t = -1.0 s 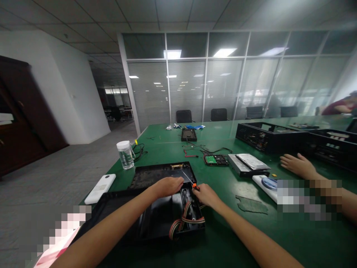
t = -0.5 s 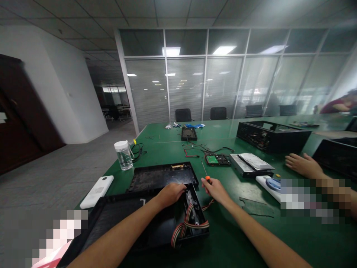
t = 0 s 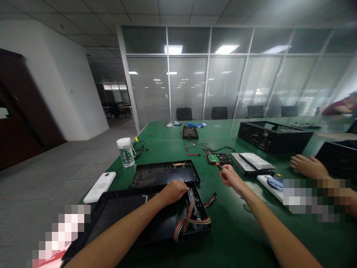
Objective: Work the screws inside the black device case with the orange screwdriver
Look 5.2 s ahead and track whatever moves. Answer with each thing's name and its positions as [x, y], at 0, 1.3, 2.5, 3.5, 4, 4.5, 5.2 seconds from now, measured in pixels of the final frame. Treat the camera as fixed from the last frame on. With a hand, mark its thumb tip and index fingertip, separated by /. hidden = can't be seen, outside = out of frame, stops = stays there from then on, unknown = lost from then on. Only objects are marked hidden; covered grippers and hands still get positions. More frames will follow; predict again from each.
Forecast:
orange-handled screwdriver: [218, 165] [203, 183] [190, 177] [195, 180] [221, 166] [226, 180] [218, 263]
left hand: [187, 192]/[189, 193] [186, 191]/[189, 191] [185, 192]/[187, 194] [185, 192]/[188, 193] [186, 193]/[188, 191] [170, 204]/[172, 201] [171, 188]/[167, 186]
right hand: [220, 169]/[221, 169] [210, 178]/[210, 179] [189, 170]/[190, 167] [193, 169]/[201, 175] [227, 170]/[222, 172] [216, 180]/[218, 189] [225, 257]/[208, 236]

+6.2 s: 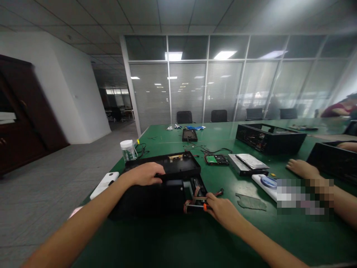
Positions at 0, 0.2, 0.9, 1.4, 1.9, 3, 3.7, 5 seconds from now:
orange-handled screwdriver: [204, 208] [207, 198] [214, 172] [212, 173] [211, 174] [208, 164] [201, 182] [191, 177]
black case panel with ribbon cable: [156, 199] [154, 206] [153, 178] stops
black case panel with small circuit board: [162, 167] [155, 185] [152, 217] [152, 214] stops
left hand: [163, 183]/[164, 180] [160, 208]/[159, 208] [155, 248]/[158, 245] [190, 201]/[189, 196] [191, 196]/[191, 198] [188, 194]/[189, 197] [189, 196]/[189, 191] [189, 196]/[188, 190]
right hand: [210, 210]/[207, 205] [198, 188]/[195, 187] [212, 175]/[209, 169] [209, 175]/[208, 177] [208, 176]/[207, 178] [212, 175]/[211, 170] [207, 172]/[206, 176] [189, 163]/[196, 168]

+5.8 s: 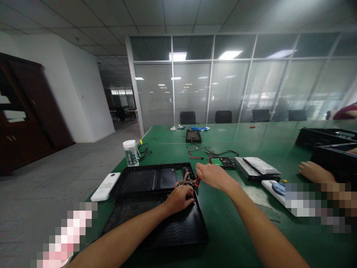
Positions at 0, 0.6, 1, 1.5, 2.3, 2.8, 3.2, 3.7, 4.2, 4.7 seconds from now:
orange-handled screwdriver: [197, 182] [196, 186] [236, 165] [223, 195] [206, 232] [219, 198] [225, 180] [206, 191] [213, 187] [225, 183]
black case panel with ribbon cable: [155, 180] [155, 180] [155, 180] [155, 180] [159, 179] [158, 228] [156, 217] [157, 212] [152, 212] [152, 212]
black case panel with small circuit board: [155, 221] [155, 221] [155, 221] [155, 221] [163, 211] [164, 189] [165, 176] stops
left hand: [194, 202]/[194, 194] [193, 201]/[193, 194] [196, 204]/[197, 203] [197, 207]/[196, 202] [172, 198]/[172, 193] outside/[171, 266] [168, 250]/[170, 225] [179, 191]/[179, 192] [190, 187]/[191, 187] [194, 193]/[195, 193]
right hand: [198, 169]/[201, 173] [194, 175]/[199, 177] [244, 171]/[241, 174] [212, 195]/[211, 199] [213, 227]/[210, 227] unknown

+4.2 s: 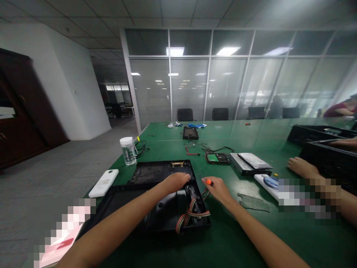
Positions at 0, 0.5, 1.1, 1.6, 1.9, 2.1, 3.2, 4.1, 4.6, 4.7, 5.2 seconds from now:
orange-handled screwdriver: [209, 182] [219, 177] [219, 166] [208, 181] [204, 180] [204, 181] [193, 175] [192, 174] [191, 175] [191, 178] [219, 161]
left hand: [186, 182]/[187, 182] [190, 187]/[191, 188] stops
right hand: [203, 182]/[202, 184] [213, 176]/[214, 181] [220, 173]/[221, 169] [219, 172]/[217, 175] [215, 173]/[213, 176] [214, 174]/[213, 177] [193, 162]/[199, 164] [189, 167]/[196, 169] [187, 168]/[194, 168] [187, 168]/[196, 170] [228, 166]/[223, 167]

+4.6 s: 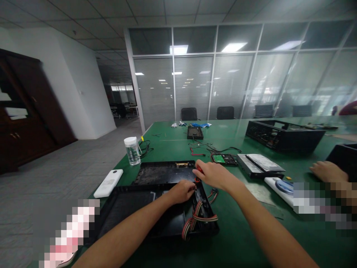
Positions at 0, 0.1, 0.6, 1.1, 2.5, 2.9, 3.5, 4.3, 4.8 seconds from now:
orange-handled screwdriver: [197, 178] [198, 181] [227, 163] [240, 169] [203, 196] [211, 188] [222, 179] [216, 182] [218, 177]
black case panel with ribbon cable: [155, 211] [155, 211] [155, 211] [155, 211] [170, 196] [165, 187] [159, 175] stops
black case panel with small circuit board: [166, 173] [166, 173] [166, 173] [166, 173] [167, 172] [158, 212] stops
left hand: [193, 192]/[196, 193] [193, 192]/[196, 193] [192, 191]/[196, 191] [186, 193]/[186, 193] [175, 196]/[175, 192] [167, 245]/[170, 241] [193, 213]/[191, 203] [197, 191]/[196, 192] [197, 193]/[197, 196]
right hand: [194, 171]/[201, 171] [194, 171]/[203, 173] [238, 169]/[231, 170] [231, 172]/[234, 178] [205, 197]/[205, 193] unknown

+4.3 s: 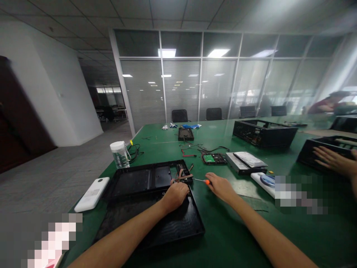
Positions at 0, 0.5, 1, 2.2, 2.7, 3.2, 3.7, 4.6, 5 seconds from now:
orange-handled screwdriver: [207, 182] [208, 177] [207, 182] [199, 186] [191, 177] [192, 181] [223, 164] outside [199, 231]
black case panel with small circuit board: [151, 220] [151, 220] [151, 220] [151, 220] [151, 220] [151, 220] [151, 220] [156, 231] [157, 213]
left hand: [188, 193]/[188, 194] [188, 195]/[188, 198] [188, 195]/[189, 196] [188, 195]/[190, 193] [188, 196]/[189, 193] [188, 196]/[189, 193] [189, 197]/[190, 200] [156, 196]/[157, 190] [158, 197]/[161, 192]
right hand: [208, 183]/[205, 178] [209, 180]/[210, 178] [217, 169]/[216, 174] [202, 178]/[206, 181] [188, 167]/[192, 169] [189, 167]/[201, 175] [234, 168]/[231, 174] [212, 257]/[210, 260] [205, 229]/[201, 228]

